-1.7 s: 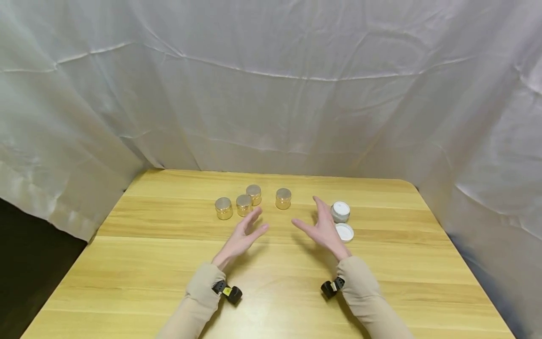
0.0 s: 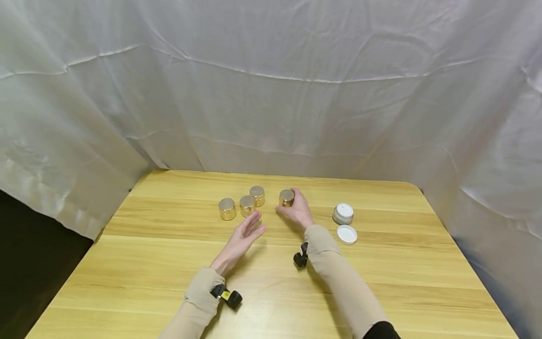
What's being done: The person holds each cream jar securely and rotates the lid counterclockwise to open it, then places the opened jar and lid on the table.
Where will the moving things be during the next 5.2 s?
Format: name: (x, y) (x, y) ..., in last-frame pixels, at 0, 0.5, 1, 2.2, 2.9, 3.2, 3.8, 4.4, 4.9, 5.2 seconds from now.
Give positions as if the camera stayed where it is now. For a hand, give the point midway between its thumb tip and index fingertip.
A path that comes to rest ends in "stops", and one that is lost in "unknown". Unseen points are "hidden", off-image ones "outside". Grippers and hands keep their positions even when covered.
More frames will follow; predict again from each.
gold cream jar body: (286, 202) (286, 202) (288, 205) (288, 222) (285, 231) stops
gold jar lid with white lining: (286, 195) (287, 195) (288, 199) (294, 218) (292, 227) (292, 228) (292, 229) stops
left hand: (262, 220) (263, 220) (264, 220) (271, 222) (286, 233) stops
right hand: (286, 198) (287, 200) (287, 203) (287, 224) (294, 238) (290, 238) (288, 235) (296, 228) stops

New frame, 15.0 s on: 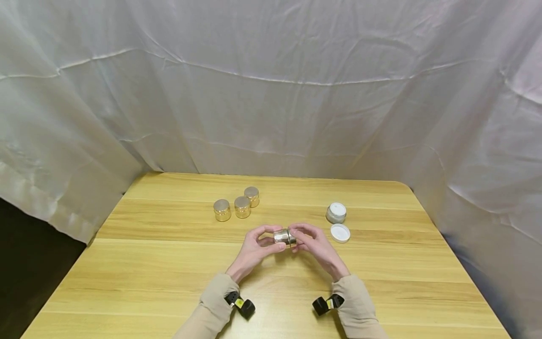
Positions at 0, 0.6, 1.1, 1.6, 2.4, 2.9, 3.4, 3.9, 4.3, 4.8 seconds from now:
gold jar lid with white lining: (292, 236) (292, 236) (292, 236) (292, 237) (292, 237) (292, 237) (293, 235) (297, 232) (301, 231) (304, 232)
right hand: (292, 230) (292, 230) (292, 230) (293, 227) (293, 231) (291, 230) (293, 231) (299, 226) (302, 230) (306, 233)

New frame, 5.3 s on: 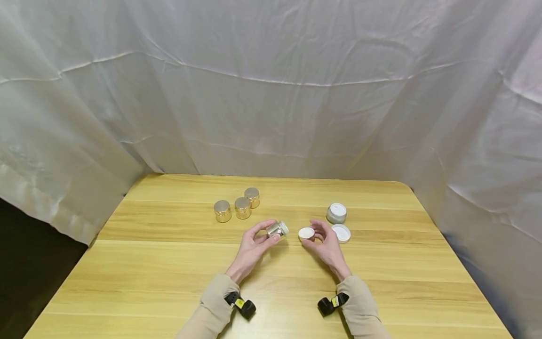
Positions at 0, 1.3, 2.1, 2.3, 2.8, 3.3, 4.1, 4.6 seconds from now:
gold cream jar body: (278, 230) (277, 224) (294, 206) (297, 206) (302, 208) (304, 212) stops
left hand: (279, 230) (278, 223) (298, 206) (302, 206) (307, 208) (310, 211) stops

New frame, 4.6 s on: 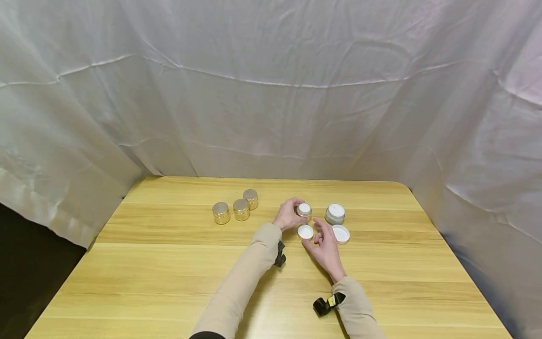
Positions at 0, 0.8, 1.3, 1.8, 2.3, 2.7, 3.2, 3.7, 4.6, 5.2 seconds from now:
left hand: (308, 213) (305, 202) (295, 199) (279, 198) (258, 199) (250, 203) (246, 211) (247, 213) (249, 212) (255, 216)

